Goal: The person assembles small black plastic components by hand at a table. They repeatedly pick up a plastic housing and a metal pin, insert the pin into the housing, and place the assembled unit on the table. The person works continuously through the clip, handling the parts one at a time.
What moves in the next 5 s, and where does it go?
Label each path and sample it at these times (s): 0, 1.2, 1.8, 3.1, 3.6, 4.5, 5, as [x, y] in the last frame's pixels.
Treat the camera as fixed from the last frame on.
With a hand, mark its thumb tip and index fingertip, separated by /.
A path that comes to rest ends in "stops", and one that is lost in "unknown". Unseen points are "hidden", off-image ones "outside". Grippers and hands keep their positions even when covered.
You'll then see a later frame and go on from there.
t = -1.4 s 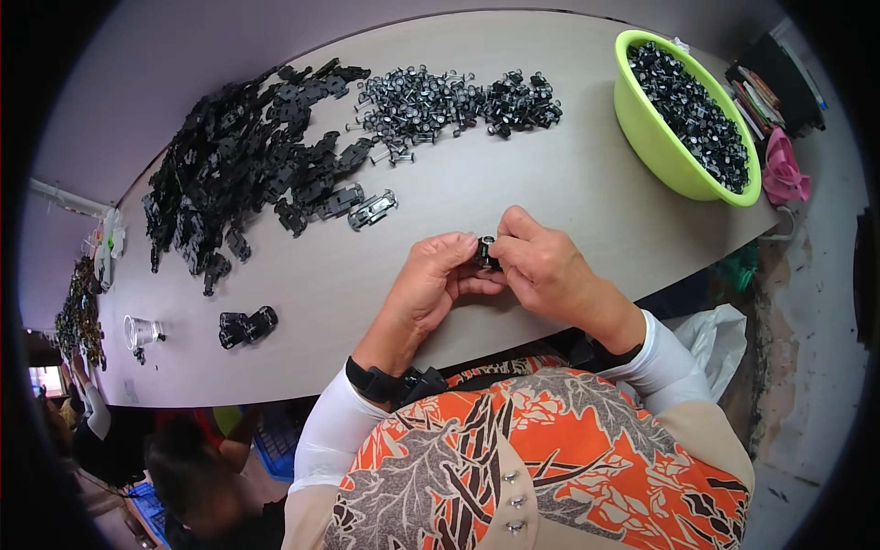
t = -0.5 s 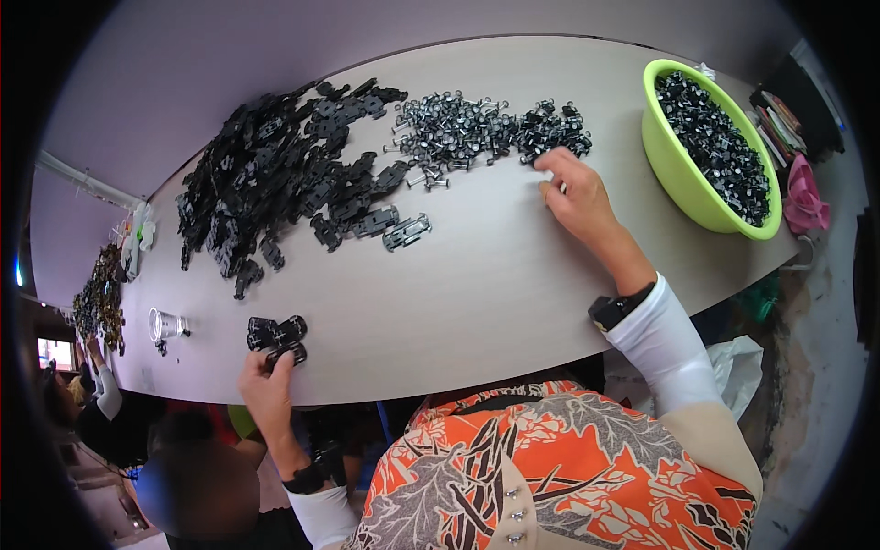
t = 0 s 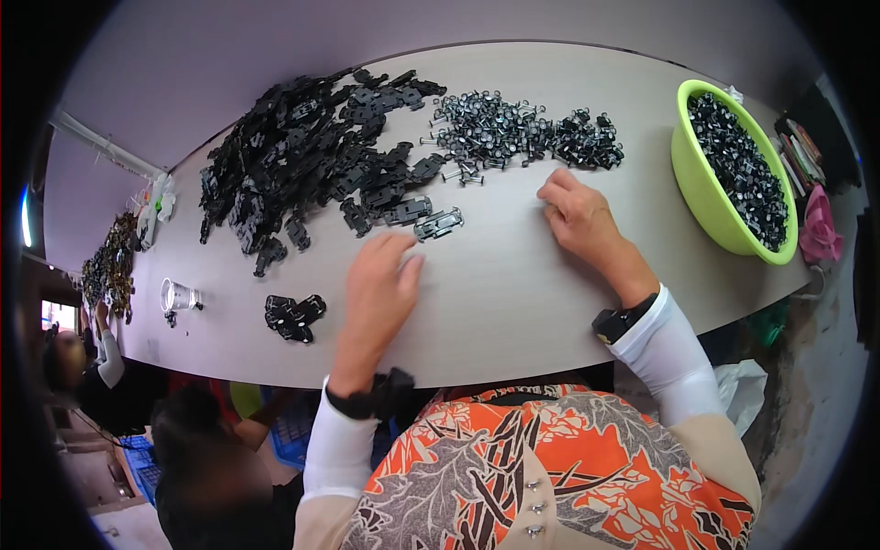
black plastic toy car chassis: [439, 224] [455, 248] [462, 242] [504, 248] [504, 241] [507, 249] [517, 256]
metal axle pin with wheels: hidden [474, 200] hidden [513, 257] [525, 257] [546, 256] [529, 256]
left hand: [413, 260]/[411, 239] [454, 249]/[452, 232] [461, 242]/[460, 232] [502, 231]/[501, 242] [499, 225]/[500, 234] [506, 238]/[505, 240] [512, 240]/[512, 249]
right hand: [554, 206]/[545, 199] [492, 194]/[489, 187] [497, 218]/[493, 211] [532, 266]/[533, 249] [517, 263]/[512, 251] [551, 267]/[545, 249] [529, 269]/[523, 241]

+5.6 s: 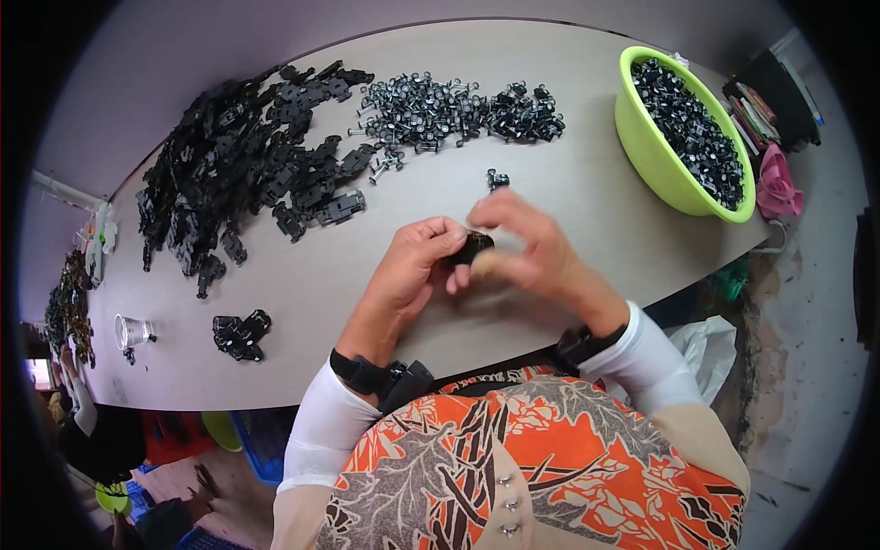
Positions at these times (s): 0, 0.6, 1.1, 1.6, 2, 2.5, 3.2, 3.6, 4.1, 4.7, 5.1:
black plastic toy car chassis: [470, 249] [462, 243] [474, 251] [427, 291] [227, 330] [215, 324] stops
black plastic toy car chassis: [341, 208] [341, 208] [341, 208] [341, 208] [341, 208] [341, 208] [399, 236] [432, 258] [453, 264] [429, 266] [473, 277]
small black gearbox with axle: [498, 180] [472, 241] [480, 252] hidden hidden hidden hidden hidden hidden hidden hidden
metal axle pin with wheels: hidden hidden hidden hidden hidden [439, 181] [471, 243] [476, 270] [473, 266] [469, 257] [476, 273]
left hand: [461, 230]/[467, 240] [438, 216]/[472, 228] [463, 229]/[470, 247] [446, 297]/[427, 295] [242, 338]/[234, 349] [328, 245]/[322, 229] [412, 238]/[404, 223] [424, 239]/[414, 246] [440, 261]/[442, 242] [420, 238]/[423, 259] [463, 261]/[463, 268]
right hand: [479, 259]/[479, 225] [498, 247]/[485, 242] [494, 263]/[500, 264] [446, 312]/[440, 301] [433, 179]/[420, 166] [459, 188]/[449, 178] [503, 220]/[495, 201] [494, 293]/[487, 277] [481, 280]/[475, 262] [477, 280]/[471, 255] [489, 286]/[478, 256]

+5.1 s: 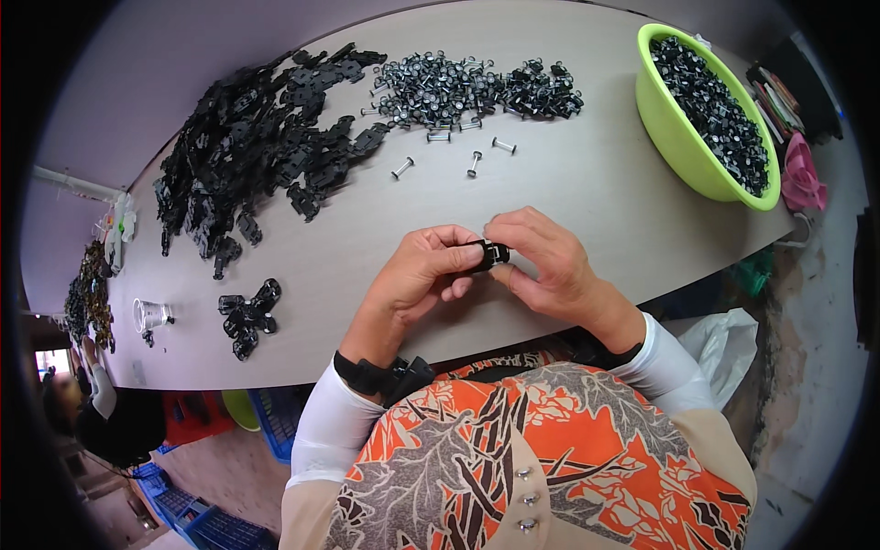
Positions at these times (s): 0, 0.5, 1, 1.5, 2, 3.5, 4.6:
black plastic toy car chassis: [485, 256] [506, 249] [496, 226] [501, 228] [498, 228] [421, 285] [252, 410]
bunch of assembled black chassis: [249, 319] [249, 319] [249, 319] [249, 319] [249, 319] [249, 319] [248, 412]
metal axle pin with wheels: [491, 253] [509, 251] hidden hidden hidden hidden hidden
small black gearbox with axle: hidden hidden [576, 122] [578, 152] [607, 188] hidden hidden
left hand: [476, 240]/[477, 247] [498, 230]/[499, 237] [490, 214]/[494, 213] [493, 207]/[500, 212] [482, 197]/[500, 211] [431, 278]/[412, 278] [276, 413]/[244, 390]
right hand: [503, 266]/[490, 235] [510, 260]/[506, 230] [580, 125]/[577, 110] [593, 167]/[595, 152] [614, 184]/[609, 175] [472, 292]/[440, 257] [279, 410]/[257, 401]

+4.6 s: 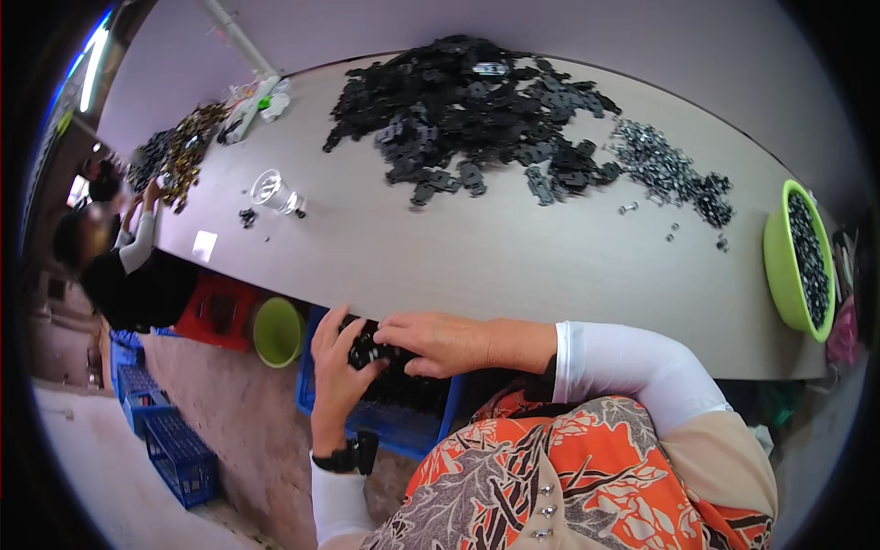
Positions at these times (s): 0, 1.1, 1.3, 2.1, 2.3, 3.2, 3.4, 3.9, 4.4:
heap of black plastic chassis: [465, 117] [490, 121] [511, 128] [509, 147] stops
black plastic toy car chassis: hidden hidden hidden [609, 218] [602, 212] [657, 273] [652, 279] [661, 268] [657, 260]
metal axle pin with wheels: [672, 232] [672, 232] [672, 232] [667, 241] [662, 241] [674, 268] [671, 279] [675, 267] hidden
left hand: [381, 364]/[362, 326] [516, 215]/[488, 158] [532, 185]/[505, 144] [595, 221]/[605, 200] [585, 226]/[595, 205] [652, 266]/[647, 270] [649, 265]/[647, 272] [660, 255]/[656, 259] [649, 226]/[658, 252]
right hand: [407, 362]/[387, 343] [673, 307]/[679, 291] [672, 311]/[677, 294] [660, 245]/[660, 235] [657, 247]/[658, 234] [665, 287]/[671, 257] [661, 294]/[670, 269] [680, 278]/[686, 253] [720, 248]/[717, 241]

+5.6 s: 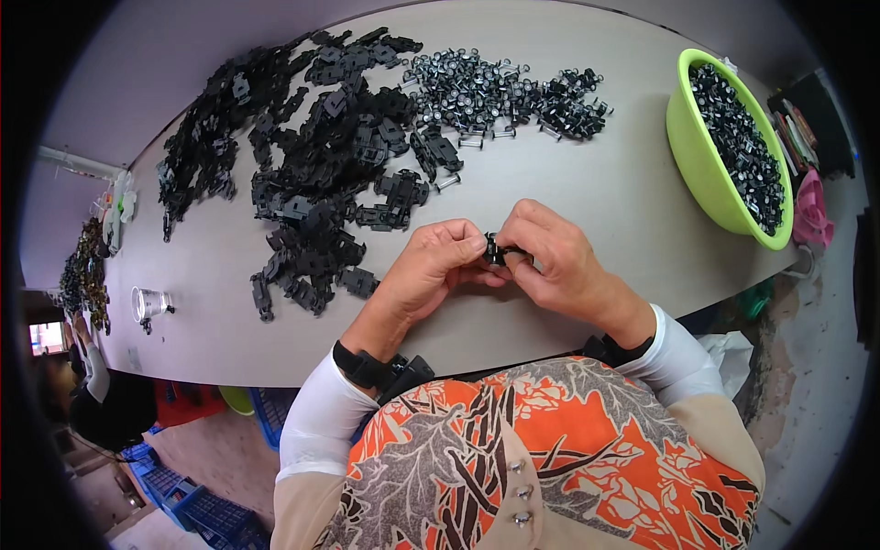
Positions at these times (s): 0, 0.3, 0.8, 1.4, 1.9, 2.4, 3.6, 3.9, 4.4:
black plastic toy car chassis: [492, 250] [488, 264] [479, 274] [475, 282] [405, 312] hidden hidden hidden hidden
black plastic toy car chassis: [381, 217] [381, 217] [381, 217] [381, 217] [381, 217] [381, 217] [461, 241] [469, 257] [473, 254]
small black gearbox with axle: [495, 249] [492, 262] [481, 261] [475, 277] hidden hidden hidden hidden hidden
left hand: [479, 233]/[484, 250] [476, 253]/[479, 269] [461, 263]/[464, 279] [468, 269]/[470, 285] [404, 312]/[372, 315] [292, 403]/[279, 406] [459, 218]/[467, 221] [464, 234]/[474, 240] [470, 235]/[472, 243]
right hand: [519, 254]/[510, 249] [500, 272]/[503, 260] [501, 274]/[501, 272] [487, 294]/[489, 290] [460, 277]/[434, 261] [461, 195]/[449, 191] [494, 247]/[476, 216] [490, 264]/[473, 229] [521, 149]/[508, 131]

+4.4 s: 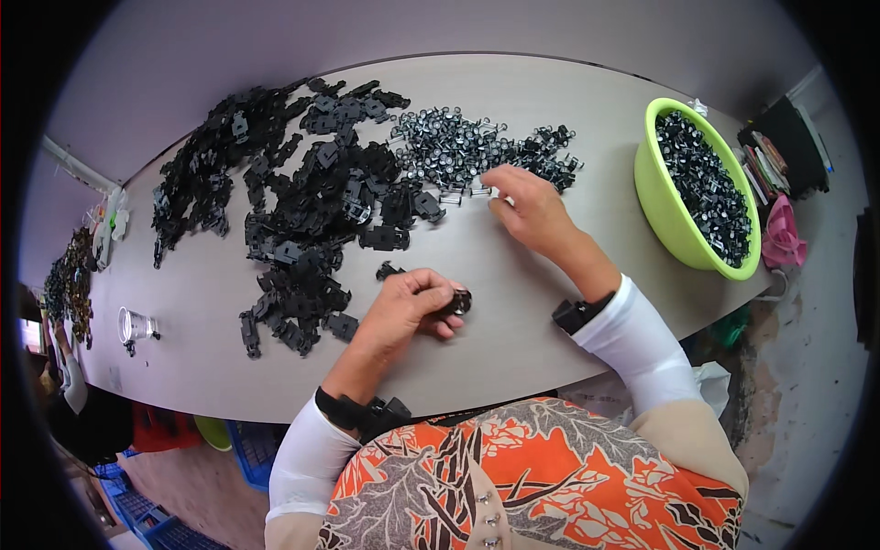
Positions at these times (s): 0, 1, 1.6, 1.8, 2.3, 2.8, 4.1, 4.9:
black plastic toy car chassis: [451, 302] [507, 303] [454, 294] [462, 293] [453, 306] [448, 318] hidden hidden
black plastic toy car chassis: [390, 274] [390, 274] [390, 274] [390, 274] [390, 274] [390, 274] [390, 274] [441, 293]
small black gearbox with axle: hidden [474, 228] [486, 249] [519, 302] [515, 277] [454, 313] hidden hidden
metal axle pin with wheels: hidden hidden [429, 263] [429, 263] [429, 263] [429, 263] [446, 275] [460, 288]
left hand: [449, 285]/[450, 293] [504, 295]/[506, 302] [446, 283]/[455, 283] [452, 283]/[460, 282] [428, 281]/[457, 292] [432, 299]/[450, 307] [294, 368]/[287, 357] [452, 292]/[449, 281]
right hand: [497, 205]/[485, 189] [534, 213]/[525, 204] [498, 246]/[497, 249] [528, 295]/[530, 299] [527, 283]/[524, 276] [475, 322]/[466, 318] [450, 281]/[446, 271] [470, 298]/[458, 275]

